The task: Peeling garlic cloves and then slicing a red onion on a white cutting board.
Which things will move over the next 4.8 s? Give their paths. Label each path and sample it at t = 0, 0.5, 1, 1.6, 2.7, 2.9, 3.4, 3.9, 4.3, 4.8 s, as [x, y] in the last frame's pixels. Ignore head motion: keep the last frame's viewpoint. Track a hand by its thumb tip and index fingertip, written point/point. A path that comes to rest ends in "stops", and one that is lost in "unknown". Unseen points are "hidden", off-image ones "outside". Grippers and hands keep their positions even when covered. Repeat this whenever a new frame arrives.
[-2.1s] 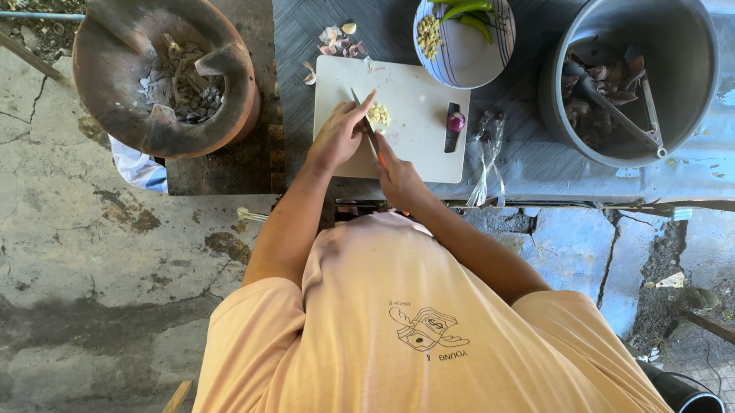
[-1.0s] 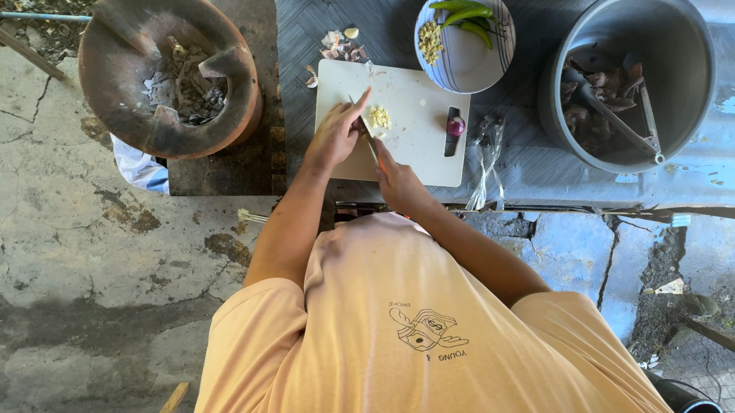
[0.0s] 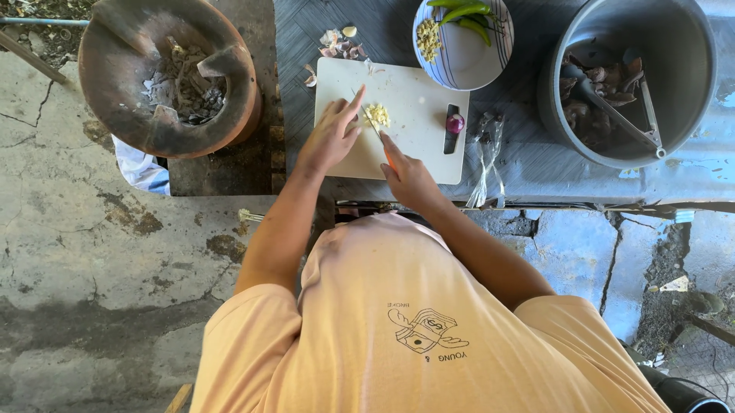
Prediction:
orange-handled knife: [379, 135] [392, 145] [409, 147] [421, 145] [402, 150] [393, 152] [393, 146] [449, 99] [478, 58] [484, 59]
chopped garlic: [376, 116] [381, 114] [398, 121] [391, 118] [375, 118] [374, 120] [380, 114] [442, 63] [464, 28] [467, 27]
left hand: [358, 128]/[363, 83] [389, 164]/[406, 137] [388, 128]/[414, 94] [377, 105]/[403, 69] [366, 136]/[393, 90] [368, 133]/[392, 91] [371, 122]/[395, 91] [431, 73]/[463, 43] [450, 40]/[482, 13] [466, 61]/[489, 35]
right hand: [385, 167]/[385, 130] [402, 173]/[402, 139] [417, 177]/[417, 143] [426, 168]/[428, 149] [405, 171]/[406, 146] [394, 170]/[395, 146] [394, 164]/[395, 140] [443, 119]/[453, 92] [474, 79]/[482, 54] [482, 80]/[488, 55]

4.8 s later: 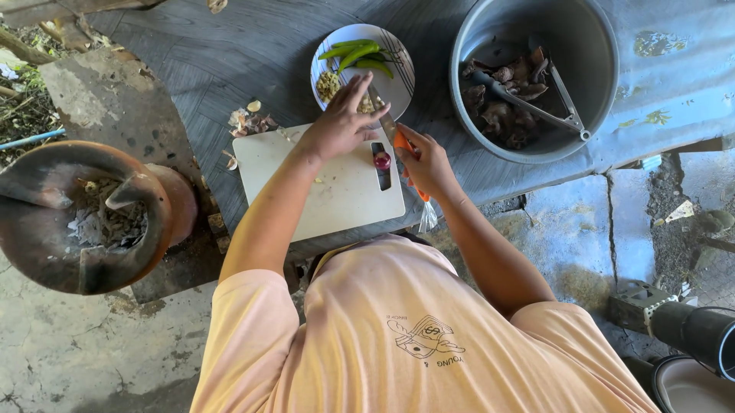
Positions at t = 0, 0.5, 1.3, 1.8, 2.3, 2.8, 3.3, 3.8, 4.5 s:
orange-handled knife: [394, 131] [410, 152] [354, 239] [355, 230] [391, 166] [406, 160] [423, 170] [364, 221] [336, 237]
chopped garlic: [367, 106] [378, 123] stops
red onion: [381, 161] [381, 161] [381, 161] [381, 161] [381, 161] [381, 161] [374, 165] [325, 196] [322, 206]
left hand: [378, 133]/[390, 107] [375, 138]/[378, 101] [317, 219]/[324, 183] [323, 202]/[335, 169] [364, 117]/[390, 79] [363, 114]/[378, 79] [378, 184]/[400, 142] [331, 220]/[326, 175] [317, 230]/[320, 201]
right hand: [397, 153]/[397, 125] [416, 172]/[416, 147] [370, 255]/[360, 235] [370, 248]/[359, 226] [400, 186]/[397, 160] [416, 182]/[413, 157] [432, 196]/[433, 171] [375, 240]/[371, 221] [346, 252]/[338, 233]

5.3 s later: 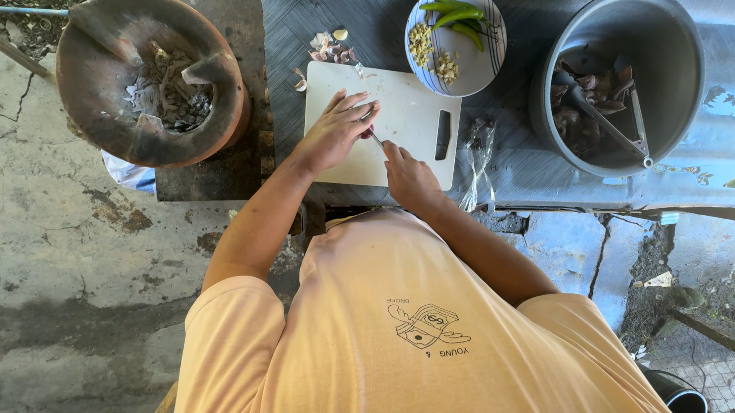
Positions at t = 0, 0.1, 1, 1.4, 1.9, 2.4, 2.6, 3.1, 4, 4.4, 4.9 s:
orange-handled knife: [378, 141] [378, 140] [403, 149] [400, 159] [399, 164] [391, 161] [391, 161] [387, 153] stops
left hand: [362, 132]/[378, 106] [366, 134]/[379, 105] [374, 120]/[388, 79] [372, 133]/[386, 92] [371, 143]/[393, 103] [375, 143]/[390, 105] [376, 146]/[390, 105] [374, 146]/[389, 106] [374, 147]/[383, 103] [373, 147]/[383, 101] [367, 141]/[379, 100]
right hand: [386, 168]/[387, 148] [386, 167]/[388, 147] [410, 176]/[413, 160] [406, 184]/[407, 149] [401, 185]/[403, 147] [397, 189]/[395, 152] [398, 186]/[395, 150] [396, 182]/[394, 145] stops

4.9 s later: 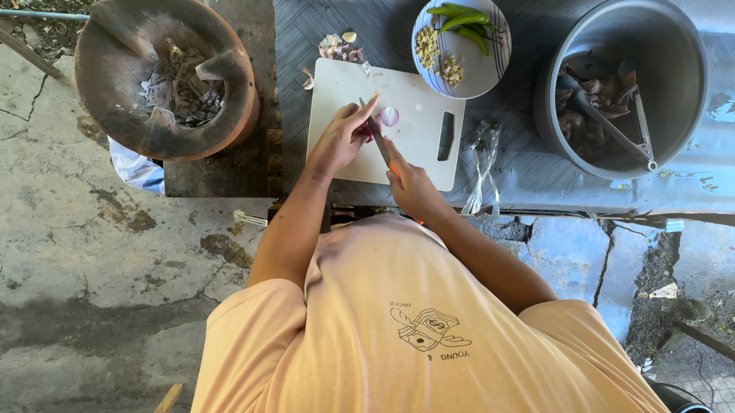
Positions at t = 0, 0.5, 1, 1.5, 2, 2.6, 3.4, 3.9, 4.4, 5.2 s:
red onion: [366, 132] [365, 130] [363, 131] [367, 127] [368, 130] [365, 130] [366, 128] [384, 128] [384, 119] [357, 105]
left hand: [367, 135]/[379, 94] [367, 139]/[378, 92] [367, 137]/[374, 91] [366, 138]/[375, 91] [370, 136]/[380, 95] [364, 134]/[376, 93] [361, 134]/[371, 91] [370, 123]/[393, 89] [382, 106]/[408, 81] [362, 111]/[372, 68]
right hand: [391, 175]/[390, 137] [387, 175]/[384, 137] [387, 176]/[386, 138] [387, 174]/[382, 136] [391, 175]/[390, 138] [388, 173]/[386, 136] [386, 176]/[383, 138] [401, 177]/[398, 141] [406, 179]/[401, 145] [399, 176]/[397, 147]

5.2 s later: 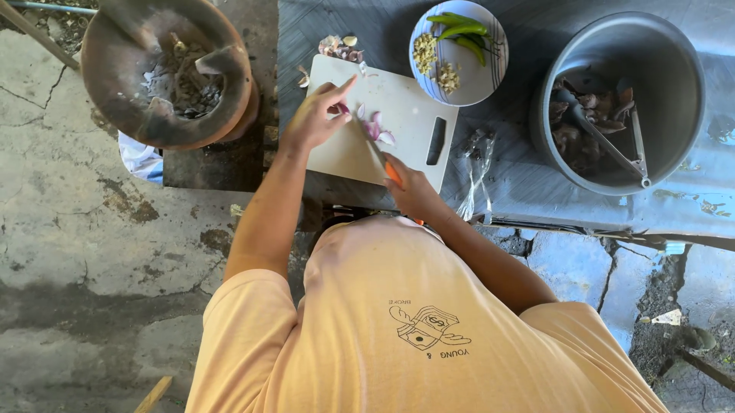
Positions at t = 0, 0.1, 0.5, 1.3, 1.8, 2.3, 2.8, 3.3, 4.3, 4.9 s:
orange-handled knife: [379, 155] [378, 152] [365, 160] [356, 149] [355, 152] [356, 153] [349, 152] [359, 149] [355, 152] [349, 151]
red onion: [342, 110] [341, 119] [342, 134] [341, 134] [347, 131] [342, 133] [344, 132] [343, 129] [351, 130] [353, 130]
left hand: [348, 116]/[357, 76] [349, 123]/[356, 81] [344, 141]/[360, 100] [345, 139]/[352, 97] [341, 142]/[353, 99] [340, 138]/[349, 95] [339, 136]/[347, 94] [347, 138]/[347, 93] [340, 136]/[345, 93] [335, 136]/[344, 92]
right hand: [382, 180]/[381, 152] [383, 183]/[383, 156] [368, 186]/[368, 150] [362, 177]/[360, 142] [363, 179]/[361, 141] [363, 185]/[360, 150] [358, 179]/[354, 140] [365, 177]/[363, 138] [361, 179]/[359, 143] [358, 176]/[354, 139]

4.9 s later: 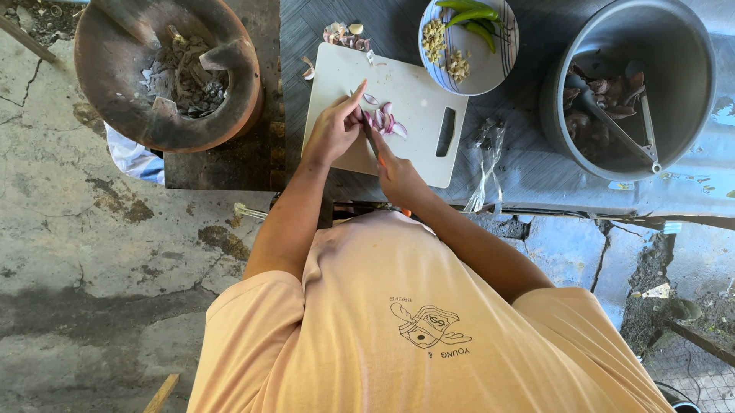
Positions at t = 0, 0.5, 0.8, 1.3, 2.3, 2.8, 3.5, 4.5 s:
orange-handled knife: [372, 141] [382, 142] [403, 147] [410, 145] [454, 136] [444, 142] [431, 146] [419, 148]
red onion: [377, 119] [383, 118] [390, 122] [396, 120] [393, 123] [389, 122] [381, 119] [389, 118]
left hand: [356, 125]/[368, 79] [362, 122]/[369, 76] [369, 115]/[379, 74] [381, 110]/[412, 85] [393, 133]/[437, 84] [383, 131]/[424, 85] [376, 123]/[413, 86] [400, 131]/[409, 78]
right hand: [381, 167]/[378, 128] [392, 172]/[389, 134] [401, 168]/[403, 130] [415, 171]/[414, 139] [452, 165]/[461, 139] [445, 170]/[449, 146] [433, 170]/[435, 147] [422, 175]/[422, 148]

